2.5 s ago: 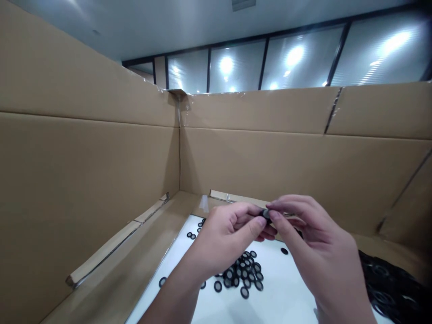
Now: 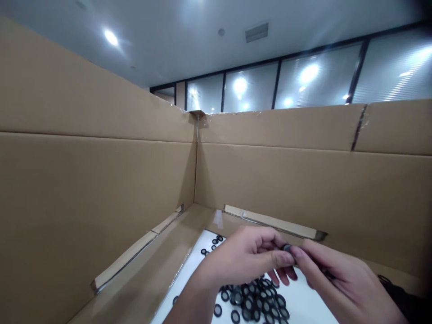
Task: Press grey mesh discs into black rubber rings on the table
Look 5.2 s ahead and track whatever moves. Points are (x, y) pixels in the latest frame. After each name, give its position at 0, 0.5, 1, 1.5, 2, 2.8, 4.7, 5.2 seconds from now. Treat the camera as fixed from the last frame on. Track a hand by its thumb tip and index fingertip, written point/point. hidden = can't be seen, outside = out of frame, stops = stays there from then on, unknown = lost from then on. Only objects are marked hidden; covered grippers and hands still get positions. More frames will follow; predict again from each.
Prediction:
black rubber ring with grey mesh disc: (288, 250) (298, 259) (280, 256) (293, 255) (278, 266) (299, 255) (306, 260) (293, 274)
left hand: (303, 260)/(290, 264) (304, 272)/(282, 257) (288, 270)/(273, 259) (302, 264)/(287, 259) (287, 275)/(270, 265) (309, 262)/(300, 259) (325, 263)/(306, 263) (301, 280)/(288, 280)
right hand: (292, 252)/(304, 278) (305, 253)/(305, 287) (286, 255)/(297, 283) (298, 252)/(308, 284) (286, 258)/(295, 292) (306, 244)/(310, 283) unknown

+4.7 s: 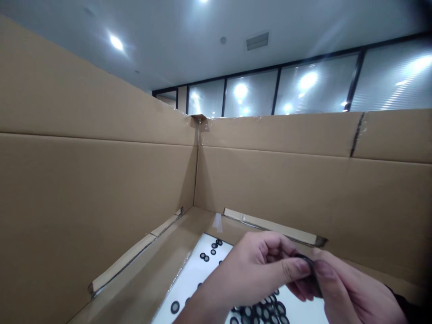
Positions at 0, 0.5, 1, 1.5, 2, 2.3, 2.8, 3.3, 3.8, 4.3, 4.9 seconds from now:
black rubber ring with grey mesh disc: (306, 266) (293, 281) (304, 264) (288, 256) (287, 256) (290, 260) (299, 280) (287, 259) (288, 260) (293, 272) (274, 244)
left hand: (325, 269)/(306, 270) (302, 287)/(288, 287) (316, 266)/(307, 265) (300, 254)/(290, 260) (296, 255)/(286, 260) (301, 261)/(288, 262) (302, 286)/(288, 278) (291, 253)/(286, 262) (293, 262)/(281, 262) (297, 271)/(278, 265) (283, 247)/(276, 245)

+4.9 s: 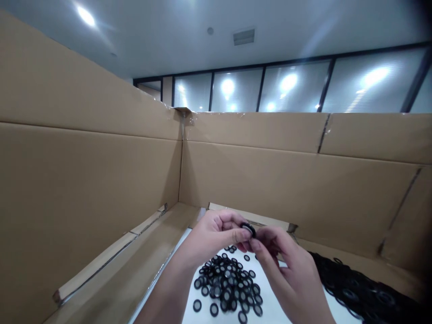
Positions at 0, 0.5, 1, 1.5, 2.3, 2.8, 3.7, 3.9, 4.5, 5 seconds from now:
black rubber ring with grey mesh disc: (248, 231) (250, 230) (251, 241) (256, 246) (256, 251) (252, 231) (256, 250) (261, 231) (258, 254) (259, 254)
left hand: (254, 234)/(249, 233) (255, 233)/(252, 231) (259, 241)/(257, 231) (262, 245)/(253, 251) (265, 253)/(244, 249) (256, 231)/(252, 232) (265, 250)/(243, 248) (265, 231)/(254, 237) (266, 258)/(253, 259) (264, 253)/(250, 253)
right hand: (255, 240)/(254, 247) (258, 232)/(255, 239) (256, 237)/(258, 260) (259, 236)/(266, 266) (264, 243)/(267, 273) (259, 235)/(260, 256) (266, 244)/(269, 270) (267, 235)/(265, 255) (264, 244)/(268, 273) (268, 244)/(267, 273)

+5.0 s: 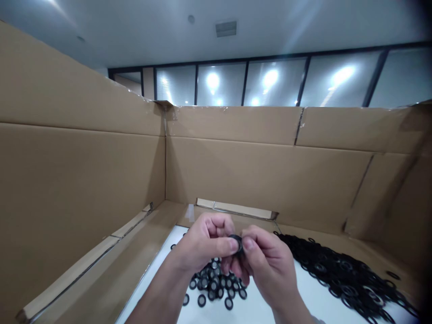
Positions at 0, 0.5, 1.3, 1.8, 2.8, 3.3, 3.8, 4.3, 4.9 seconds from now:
black rubber ring with grey mesh disc: (236, 244) (233, 223) (237, 230) (237, 222) (238, 225) (238, 222) (241, 227) (234, 227) (234, 231)
left hand: (240, 243)/(228, 244) (238, 222)/(232, 226) (238, 228)/(231, 232) (240, 224)/(234, 226) (239, 227)/(234, 228) (238, 222)/(230, 229) (240, 227)/(229, 235) (236, 226)/(233, 228) (237, 232)/(236, 233)
right hand: (243, 234)/(244, 261) (237, 224)/(237, 245) (244, 227)/(249, 256) (242, 219)/(244, 238) (244, 220)/(244, 234) (238, 224)/(240, 229) (239, 225)/(250, 238) (240, 224)/(242, 246) (241, 223)/(245, 242)

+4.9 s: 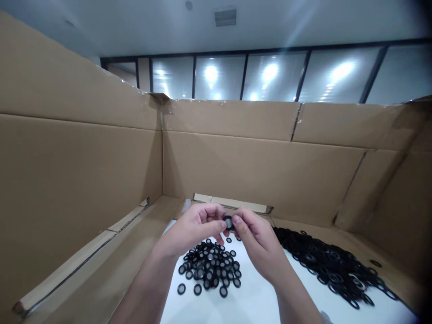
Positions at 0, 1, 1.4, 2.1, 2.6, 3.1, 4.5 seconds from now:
black rubber ring with grey mesh disc: (228, 223) (226, 228) (231, 219) (232, 212) (238, 232) (239, 212) (239, 217)
left hand: (231, 224)/(230, 226) (230, 231)/(227, 232) (231, 215)/(222, 227) (236, 210)/(226, 220) (240, 227)/(225, 244) (235, 209)/(231, 228) (236, 211)/(234, 230)
right hand: (235, 215)/(239, 234) (228, 224)/(242, 246) (235, 212)/(238, 233) (238, 211)/(236, 227) (240, 226)/(252, 249) (243, 211)/(239, 230) (250, 211)/(243, 229)

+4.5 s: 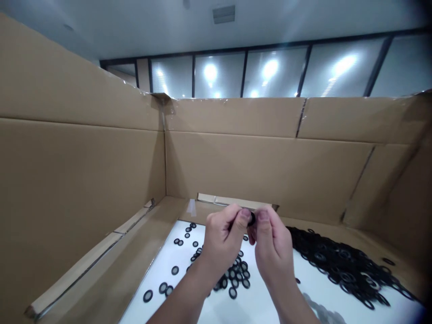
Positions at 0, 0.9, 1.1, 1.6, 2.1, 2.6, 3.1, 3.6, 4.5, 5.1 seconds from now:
black rubber ring with grey mesh disc: (250, 218) (259, 220) (260, 221) (255, 222) (249, 222) (252, 217) (246, 220) (236, 223) (238, 221) (235, 221)
left hand: (247, 211)/(246, 232) (256, 215)/(249, 237) (258, 216)/(251, 239) (252, 217)/(249, 225) (246, 215)/(238, 235) (251, 216)/(244, 235) (248, 219)/(244, 220) (240, 221)/(239, 224) (242, 221)/(240, 225) (242, 220)/(237, 204)
right hand: (262, 212)/(255, 231) (265, 212)/(262, 235) (267, 212)/(263, 236) (262, 211)/(262, 235) (256, 214)/(257, 238) (257, 212)/(253, 234) (254, 211)/(254, 235) (239, 230)/(231, 220) (240, 226)/(237, 217) (239, 226)/(232, 216)

